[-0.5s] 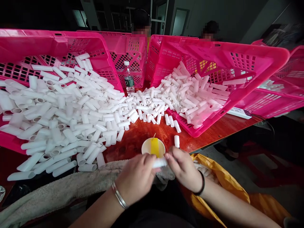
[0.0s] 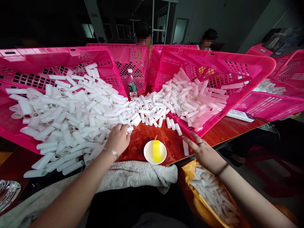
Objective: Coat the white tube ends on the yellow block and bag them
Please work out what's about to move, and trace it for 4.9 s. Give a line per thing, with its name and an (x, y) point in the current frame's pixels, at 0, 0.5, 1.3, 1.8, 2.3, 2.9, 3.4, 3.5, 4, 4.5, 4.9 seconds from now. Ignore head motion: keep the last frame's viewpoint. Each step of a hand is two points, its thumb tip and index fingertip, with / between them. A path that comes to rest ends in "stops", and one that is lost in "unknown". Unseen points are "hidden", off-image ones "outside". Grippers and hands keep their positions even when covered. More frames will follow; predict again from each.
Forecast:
white plastic sleeve tube: hidden (132, 144) (147, 151) (146, 153) (147, 151) (147, 151) (144, 151) (147, 152) (157, 174) hidden hidden
white plastic insert tube: (186, 148) (166, 144) (157, 150) (157, 154) (158, 154) (158, 155) (162, 152) (160, 152) (164, 165) hidden hidden
white plastic insert tube: (179, 129) (179, 129) (179, 129) (179, 129) (179, 129) (179, 129) (179, 129) (179, 129) (179, 129) (179, 129) (172, 134)
left hand: (130, 135)/(131, 129) (136, 145)/(135, 142) (156, 170)/(150, 142) (154, 168)/(147, 144) (155, 168)/(149, 143) (156, 167)/(149, 144) (150, 156)/(147, 149) (146, 154)/(149, 149) (164, 164)/(166, 178) (129, 140)/(128, 136) (124, 138)/(127, 136)
right hand: (196, 148)/(187, 143) (171, 150)/(167, 145) (164, 155)/(158, 152) (164, 160)/(159, 156) (165, 157)/(161, 151) (166, 159)/(161, 156) (168, 156)/(166, 153) (166, 152)/(165, 150) (163, 150)/(165, 163) (192, 142)/(192, 147) (176, 127)/(176, 128)

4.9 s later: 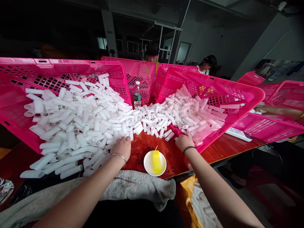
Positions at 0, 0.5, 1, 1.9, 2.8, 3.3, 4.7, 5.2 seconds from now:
white plastic sleeve tube: hidden (137, 155) (148, 160) (149, 159) (149, 159) (150, 158) outside hidden
white plastic insert tube: (172, 146) (162, 152) (160, 157) (162, 165) (164, 165) (165, 160) outside hidden
left hand: (127, 145)/(130, 143) (136, 158)/(140, 154) (156, 180)/(151, 155) (157, 180)/(153, 154) (156, 177)/(153, 153) (150, 161)/(152, 156) outside (148, 188)/(142, 157)
right hand: (177, 139)/(177, 140) (166, 157)/(162, 151) (166, 159)/(160, 154) (168, 169)/(165, 166) (169, 169)/(165, 165) (170, 161)/(167, 158) (188, 212)/(185, 227) (214, 189)/(220, 191)

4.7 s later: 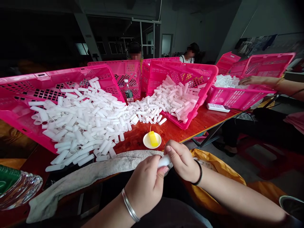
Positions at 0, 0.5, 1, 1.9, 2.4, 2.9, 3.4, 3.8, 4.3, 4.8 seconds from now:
wooden toothpick: (151, 129) (151, 129) (151, 131) (152, 134) (154, 133) (155, 133) (151, 134) (155, 132) (156, 141) (151, 133)
left hand: (164, 165)/(165, 169) (147, 156)/(139, 138) (153, 150)/(143, 127) (153, 151)/(142, 127) (153, 150)/(143, 128) (153, 152)/(143, 128) (154, 153)/(143, 128) (153, 151)/(144, 130) (150, 150)/(143, 128) (150, 151)/(142, 128)
right hand: (165, 147)/(166, 158) (195, 147)/(200, 148) (147, 128)/(149, 130) (154, 131)/(153, 134) (152, 130)/(152, 133) (155, 130)/(154, 133) (152, 131)/(152, 133) (156, 129)/(156, 132) (161, 137)/(159, 140) (155, 130)/(154, 134)

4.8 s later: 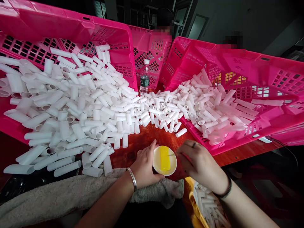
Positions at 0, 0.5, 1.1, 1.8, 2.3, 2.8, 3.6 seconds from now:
white plastic sleeve tube: hidden hidden (139, 155) (155, 158) stops
white plastic insert tube: (181, 132) (181, 132) (182, 154) (169, 153) (170, 154) (172, 154) (173, 154)
wooden toothpick: (171, 155) (167, 145) stops
left hand: (161, 177)/(157, 140) (136, 142)/(134, 135) (141, 158)/(146, 153) (164, 180)/(160, 157) stops
right hand: (180, 154)/(177, 160) (183, 130)/(183, 134) (189, 158)/(181, 148) (178, 157)/(172, 151) (177, 159)/(173, 154) stops

